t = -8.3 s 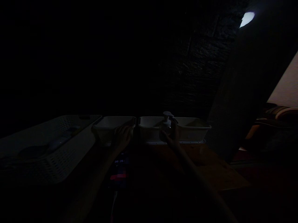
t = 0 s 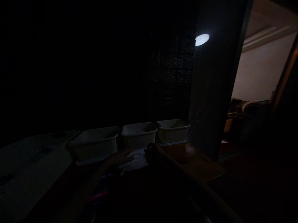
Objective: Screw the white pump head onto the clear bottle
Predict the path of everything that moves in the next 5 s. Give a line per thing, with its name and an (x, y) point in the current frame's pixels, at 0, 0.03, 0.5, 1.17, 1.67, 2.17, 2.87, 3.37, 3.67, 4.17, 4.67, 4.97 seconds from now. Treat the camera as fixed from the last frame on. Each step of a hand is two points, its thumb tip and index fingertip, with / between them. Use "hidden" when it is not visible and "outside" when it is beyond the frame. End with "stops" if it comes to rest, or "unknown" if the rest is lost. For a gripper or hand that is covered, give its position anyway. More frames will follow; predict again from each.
white cloth: (135, 161) (135, 161) (128, 166) (133, 160) (131, 165) (128, 163) (129, 163) (132, 164) (132, 166) (134, 171) (132, 173) (137, 168)
right hand: (145, 150)/(147, 151) (145, 151)/(147, 152) (134, 155)/(132, 152) (138, 151)/(141, 151) (138, 154)/(140, 154) (138, 151)/(138, 151) (134, 148)/(139, 149) (133, 150)/(138, 149) (130, 155)/(133, 156) (131, 154)/(136, 154) (130, 152)/(139, 155) (135, 148)/(143, 150)

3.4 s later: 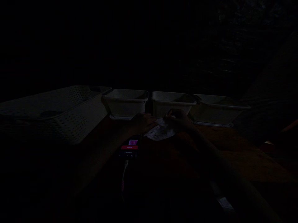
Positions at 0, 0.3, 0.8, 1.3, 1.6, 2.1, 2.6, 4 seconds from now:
white cloth: (160, 130) (161, 133) (161, 137) (159, 139) (164, 136) (164, 138) (158, 142) (159, 131)
left hand: (158, 124)/(155, 123) (159, 128)/(157, 128) (160, 130)/(158, 130) (159, 129)/(157, 130) (159, 131)/(157, 131) (161, 130)/(160, 125) (157, 127)/(158, 124) (156, 122)/(158, 120)
right hand: (165, 116)/(168, 118) (162, 121)/(163, 123) (162, 121)/(165, 122) (160, 119)/(168, 124) (164, 117)/(172, 120) (166, 114)/(172, 118) (159, 127)/(163, 126) (165, 129)/(164, 128)

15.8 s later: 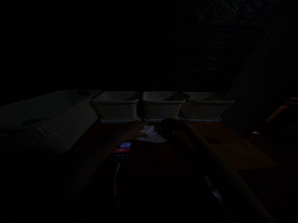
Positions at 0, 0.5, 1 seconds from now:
right hand: (158, 125)/(158, 125) (168, 124)/(170, 128) (171, 118)/(170, 120)

